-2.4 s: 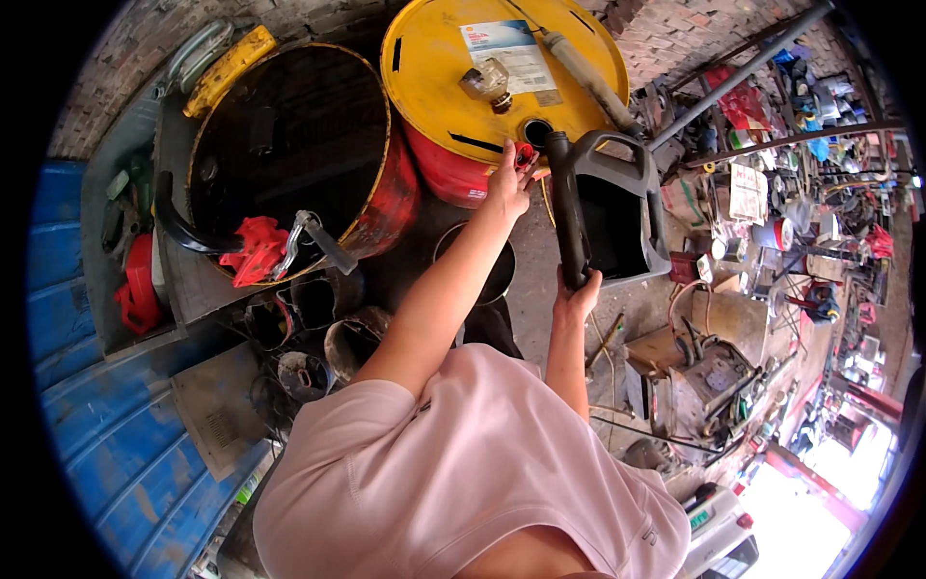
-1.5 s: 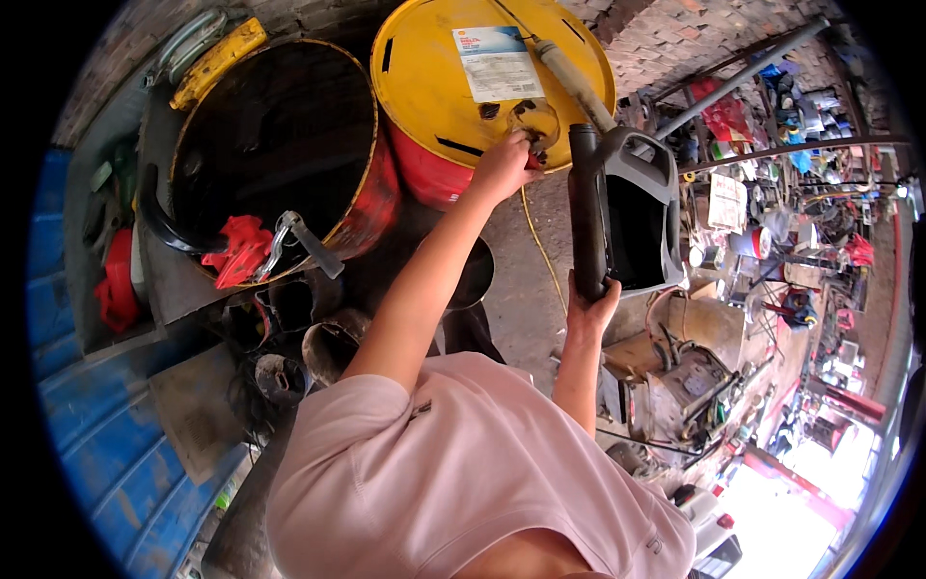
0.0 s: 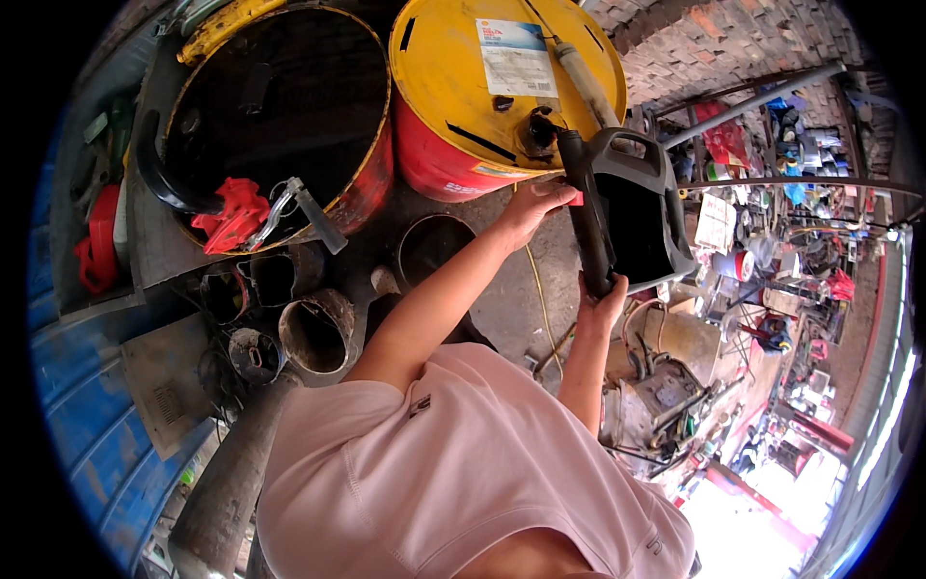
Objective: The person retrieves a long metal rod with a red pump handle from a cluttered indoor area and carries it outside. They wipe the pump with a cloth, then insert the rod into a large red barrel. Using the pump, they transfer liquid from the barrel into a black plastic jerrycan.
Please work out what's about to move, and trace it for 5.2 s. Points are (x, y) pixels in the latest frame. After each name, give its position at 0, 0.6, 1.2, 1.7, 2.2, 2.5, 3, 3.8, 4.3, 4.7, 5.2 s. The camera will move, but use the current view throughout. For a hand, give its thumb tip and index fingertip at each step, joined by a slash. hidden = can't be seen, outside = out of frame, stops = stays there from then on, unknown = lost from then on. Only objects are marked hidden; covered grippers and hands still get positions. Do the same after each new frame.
black plastic jerrycan: (629, 211) (636, 215) (639, 211) (647, 206) (651, 195) (652, 188) (658, 162) (653, 117) (659, 136) (635, 165) (636, 156)
small red screw cap: (576, 198) (581, 204) (583, 200) (587, 200) (588, 194) (590, 192) (589, 182) (550, 164) (519, 135) (525, 108) (552, 98)
left hand: (573, 190)/(575, 180) (577, 196)/(575, 183) (578, 195)/(579, 186) (580, 193)/(583, 188) (581, 189)/(582, 179) (580, 184)/(582, 178) (582, 176)/(578, 165) (543, 157)/(543, 168) (516, 129)/(519, 138) (530, 116)/(527, 103) (552, 103)/(558, 94)
right hand: (617, 273)/(609, 269) (627, 276)/(621, 273) (635, 272)/(629, 271) (649, 266)/(643, 266) (656, 256)/(650, 257) (663, 248)/(657, 249) (677, 222)/(678, 224) (690, 176)/(704, 168) (686, 197)/(685, 195) (654, 222)/(644, 219) (654, 220)/(641, 214)

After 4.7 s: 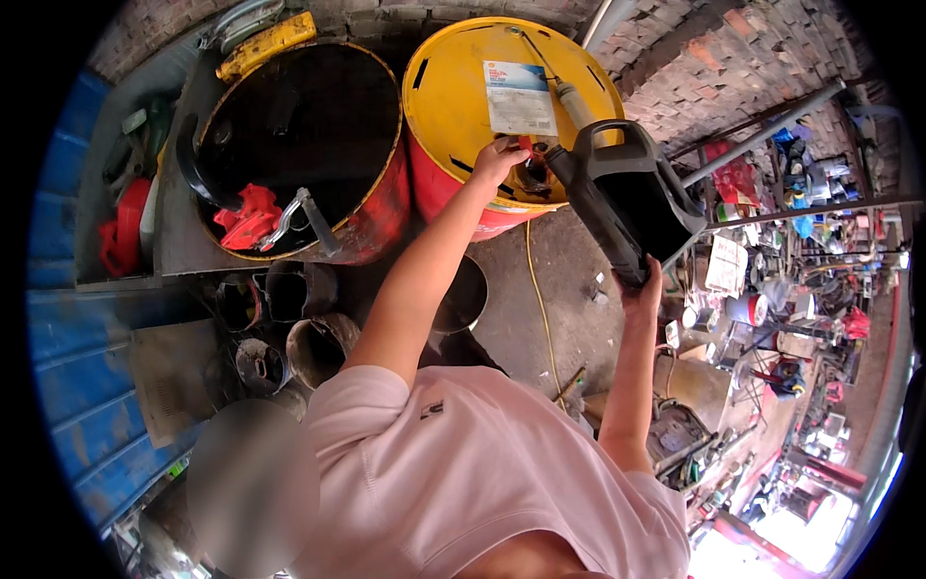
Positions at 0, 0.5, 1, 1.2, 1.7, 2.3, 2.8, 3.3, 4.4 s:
small red screw cap: (524, 145) (547, 134) (552, 140) (550, 144) (560, 144) (554, 141) (558, 143) (559, 141) (544, 118)
left hand: (528, 152)/(527, 140) (546, 139)/(554, 131) (560, 137)/(549, 144) (561, 137)/(547, 141) (568, 141)/(558, 145) (572, 128)/(540, 139) (568, 126)/(550, 141) (569, 125)/(559, 132) (580, 99)/(547, 113)
right hand: (650, 255)/(641, 253) (650, 254)/(638, 248) (658, 254)/(649, 250) (659, 255)/(651, 250) (660, 258)/(650, 253) (655, 261)/(650, 256) (656, 261)/(643, 256) (658, 260)/(644, 254) (626, 260)/(621, 258)

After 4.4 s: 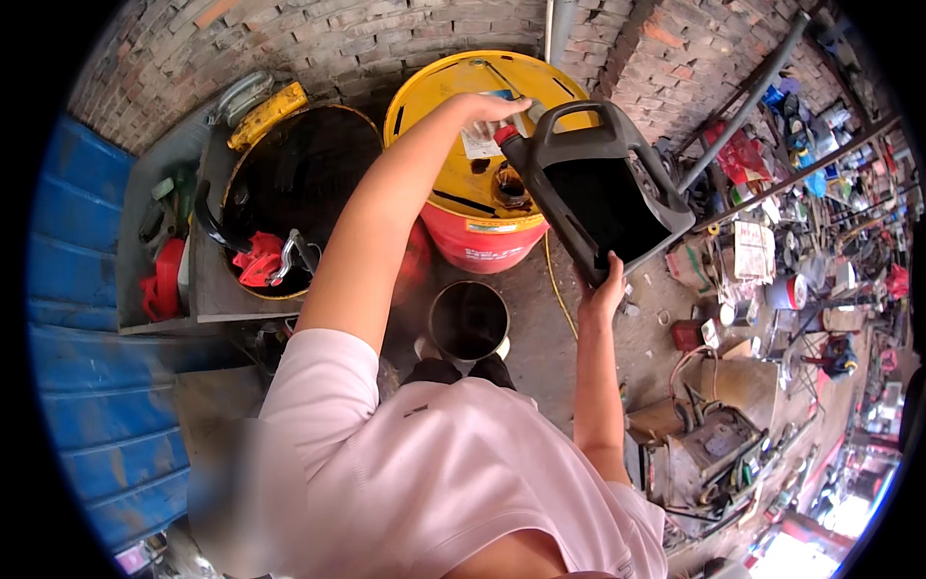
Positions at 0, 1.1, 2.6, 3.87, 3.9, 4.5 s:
black plastic jerrycan: (603, 191) (607, 196) (620, 210) (528, 167) (528, 161) (490, 153)
small red screw cap: (505, 135) (521, 141) hidden hidden hidden (420, 185)
left hand: (533, 108)/(512, 130) (539, 127)/(511, 142) (532, 156)/(517, 167) (437, 182)/(439, 186) (431, 179)/(436, 183) (387, 174)/(402, 174)
right hand: (614, 254)/(612, 254) (623, 261)/(614, 259) (650, 271)/(638, 266) (610, 205)/(596, 213) (607, 198)/(595, 207) (558, 175)/(548, 182)

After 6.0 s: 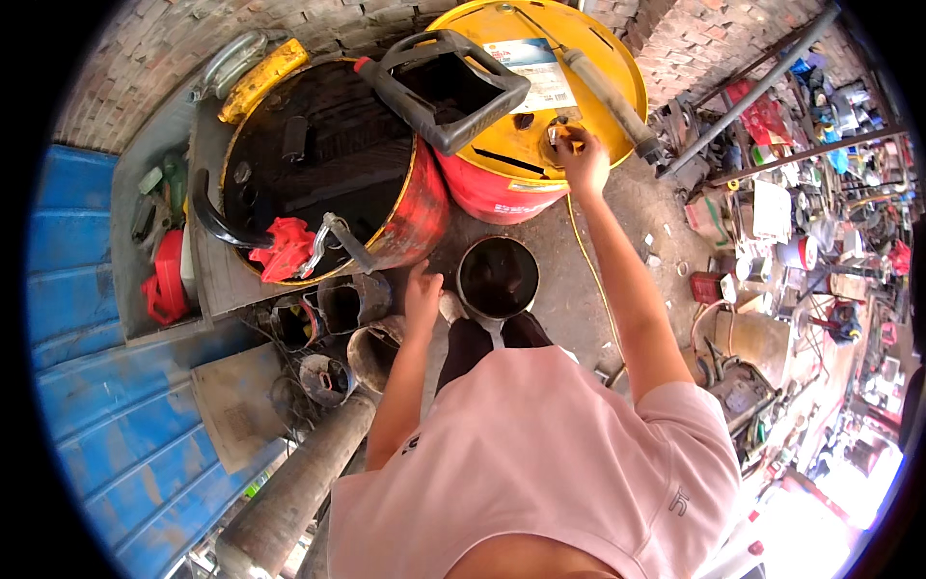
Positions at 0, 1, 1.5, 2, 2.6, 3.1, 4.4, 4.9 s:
red rotary hand pump with black spout: (284, 249) (284, 249) (284, 249) (284, 249) (284, 249) (284, 249) (297, 223) (298, 224)
left hand: (439, 275)/(429, 259) (540, 126)/(536, 118) (543, 123)/(541, 120) (535, 117)/(530, 114) (631, 241)/(634, 213) (585, 228)/(574, 184) (284, 157)/(280, 138) (284, 152)/(282, 135)
right hand: (560, 144)/(567, 133) (565, 123)/(569, 119) (570, 123)/(570, 124) (567, 122)/(567, 123) (687, 250)/(701, 249) (644, 239)/(652, 227) (458, 143)/(457, 115) (442, 179)/(441, 152)

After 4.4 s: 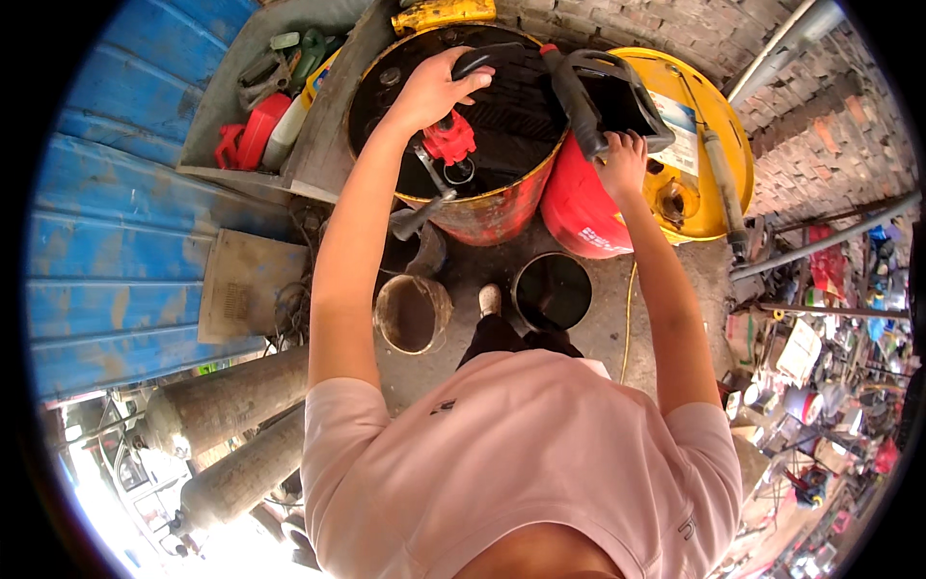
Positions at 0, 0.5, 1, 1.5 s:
right hand: (599, 156)/(609, 132) (579, 175)/(590, 153) (464, 222)/(484, 185) (571, 315)/(598, 309)

